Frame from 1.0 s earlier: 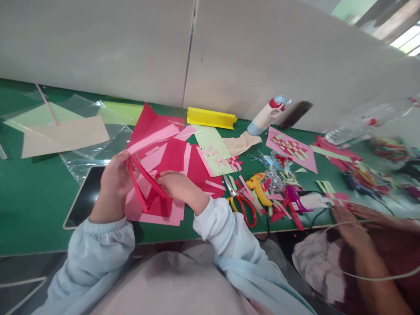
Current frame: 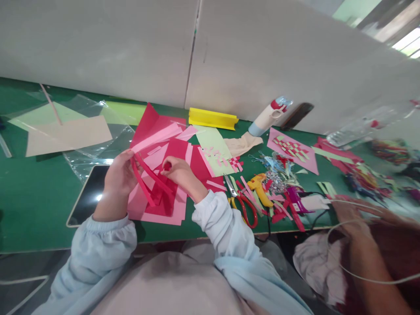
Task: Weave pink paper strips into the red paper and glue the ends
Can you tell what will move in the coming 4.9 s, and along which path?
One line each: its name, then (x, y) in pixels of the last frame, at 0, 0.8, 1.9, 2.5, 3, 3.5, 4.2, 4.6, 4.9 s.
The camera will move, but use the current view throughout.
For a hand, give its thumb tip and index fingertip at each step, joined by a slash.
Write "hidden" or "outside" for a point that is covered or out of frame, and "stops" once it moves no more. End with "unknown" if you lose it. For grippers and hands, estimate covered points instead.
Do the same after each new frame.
red and pink paper strip weaving: (148, 179) (147, 178) (159, 177) (161, 178) stops
folded red paper strip: (167, 167) (188, 176) (209, 168) (210, 169) (208, 172) (207, 171) (202, 170) (199, 170) (192, 173)
left hand: (136, 152)/(133, 155) (136, 153)/(133, 156) (155, 163)/(152, 161) stops
right hand: (162, 172)/(163, 169) (198, 177)/(196, 173) (206, 159)/(209, 157) (209, 162)/(212, 159) (207, 165)/(210, 162) (207, 164)/(208, 160) (205, 164)/(205, 158) (202, 162)/(203, 158) (194, 165)/(197, 158)

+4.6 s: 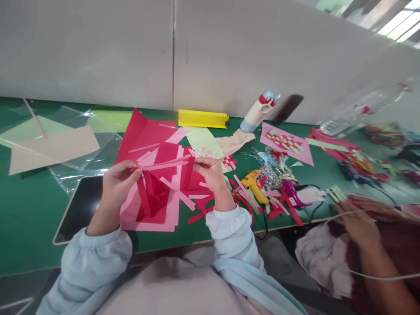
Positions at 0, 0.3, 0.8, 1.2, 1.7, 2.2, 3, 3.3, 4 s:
red and pink paper strip weaving: (148, 186) (149, 187) (149, 185) (149, 186) (151, 186) (152, 187) (153, 186) (152, 189) (162, 215)
folded red paper strip: (188, 173) (181, 177) (162, 180) (160, 181) (161, 181) (163, 184) (164, 192) (160, 186) (169, 221)
left hand: (142, 170)/(139, 169) (142, 170)/(138, 169) (143, 168)/(138, 168) (144, 168)/(140, 168) (146, 168)/(142, 169) (148, 168)/(145, 169) (146, 165)/(142, 167) (144, 163)/(140, 166) (154, 191)/(148, 190)
right hand: (191, 166)/(191, 161) (181, 169)/(185, 162) (161, 170)/(172, 164) (157, 173)/(160, 170) (159, 173)/(159, 169) (154, 173)/(159, 173) (150, 180)/(161, 182) (148, 182)/(156, 184) (158, 209)/(154, 222)

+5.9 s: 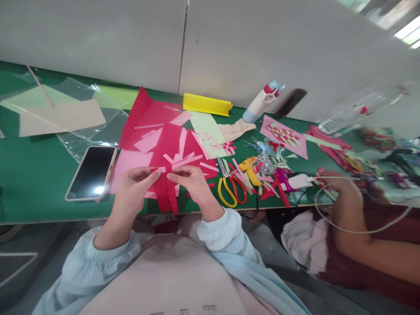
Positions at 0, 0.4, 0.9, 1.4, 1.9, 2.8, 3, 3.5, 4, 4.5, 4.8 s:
red and pink paper strip weaving: (166, 188) (168, 188) (168, 189) (163, 188) (161, 183) (160, 183) (160, 183) (162, 184) (158, 177) (159, 182) (159, 182)
folded red paper strip: (173, 192) (174, 191) (174, 194) (170, 193) (166, 183) hidden hidden hidden hidden hidden hidden
folded pink paper strip: hidden hidden hidden hidden hidden hidden hidden (178, 168) (179, 191) (183, 193) (177, 183)
left hand: (162, 171)/(156, 171) (164, 171)/(158, 171) (163, 171)/(159, 172) (154, 165)/(150, 170) (149, 164)/(146, 168) (142, 173)/(141, 172) (147, 173)/(147, 171) (155, 175)/(155, 175) (169, 176)/(169, 194) (175, 194)/(166, 206) (167, 186)/(160, 196)
right hand: (165, 176)/(169, 174) (166, 172)/(168, 171) (163, 174)/(167, 176) (152, 187)/(165, 188) (163, 196)/(172, 200) (184, 170)/(183, 166) (183, 170)/(182, 168) (188, 173)/(186, 174) (197, 188)/(191, 187) (198, 192)/(192, 189) (195, 182)/(188, 177)

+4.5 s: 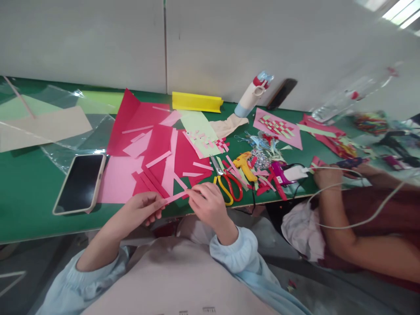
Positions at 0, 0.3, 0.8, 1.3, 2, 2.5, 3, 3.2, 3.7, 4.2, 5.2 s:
folded pink paper strip: (176, 197) (169, 187) (160, 189) (155, 197) (158, 210) (167, 210) (177, 208) (176, 209) (166, 224) (159, 221) (164, 206)
left hand: (167, 199)/(160, 211) (158, 191)/(152, 202) (152, 191)/(148, 198) (142, 201)/(140, 205) (150, 216)/(147, 224) (152, 219)/(151, 217) (160, 211)/(159, 203) (160, 209)/(158, 204) (158, 206)/(158, 205) (154, 210)/(157, 202) (154, 206)/(157, 203)
right hand: (192, 194)/(185, 191) (188, 184)/(180, 180) (166, 186)/(169, 185) (167, 195)/(168, 195) (172, 205)/(168, 205) (177, 207)/(176, 211) (185, 207)/(186, 209) (182, 207)/(186, 210) (174, 220)/(177, 222) (167, 218)/(169, 218) (170, 206)/(176, 206)

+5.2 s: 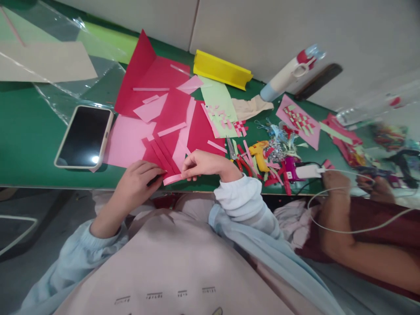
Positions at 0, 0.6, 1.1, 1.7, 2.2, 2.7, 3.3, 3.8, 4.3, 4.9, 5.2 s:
left hand: (163, 176)/(166, 174) (161, 176)/(164, 174) (160, 176)/(164, 174) (162, 175)/(164, 174) (161, 175)/(164, 173) (161, 175)/(163, 173) (166, 183)/(164, 171) (159, 171)/(166, 167) (158, 167)/(171, 165) (163, 169)/(172, 170) (163, 168)/(171, 170)
right hand: (181, 179)/(186, 180) (176, 176)/(183, 177) (176, 175)/(183, 175) (176, 179)/(183, 178) (175, 178)/(181, 177) (174, 175)/(181, 176) (172, 177)/(183, 176) (175, 178)/(183, 177) (177, 177)/(183, 178) stops

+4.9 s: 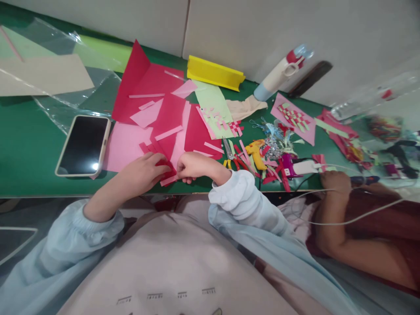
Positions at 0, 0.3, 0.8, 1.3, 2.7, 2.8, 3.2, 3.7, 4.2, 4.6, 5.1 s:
folded pink paper strip: (169, 180) (169, 180) (170, 180) (169, 180) (172, 178) (173, 178) (181, 175) (180, 174) (180, 174) (180, 172) (182, 170)
left hand: (162, 173)/(171, 173) (162, 172)/(169, 173) (157, 170)/(166, 171) (153, 170)/(165, 170) (166, 172)/(171, 171) (165, 172)/(172, 171) (165, 173)/(174, 171) (177, 178)/(174, 174) (174, 182)/(172, 174) (165, 183)/(164, 177) (177, 179)/(174, 171)
right hand: (178, 180)/(183, 181) (178, 179)/(184, 182) (177, 180)/(184, 182) (178, 179)/(183, 181) (182, 180)/(180, 177) (184, 179)/(180, 175) (191, 174)/(183, 173) (184, 174)/(181, 171) (183, 173)/(180, 171) (183, 171)/(181, 169) (184, 170)/(180, 168)

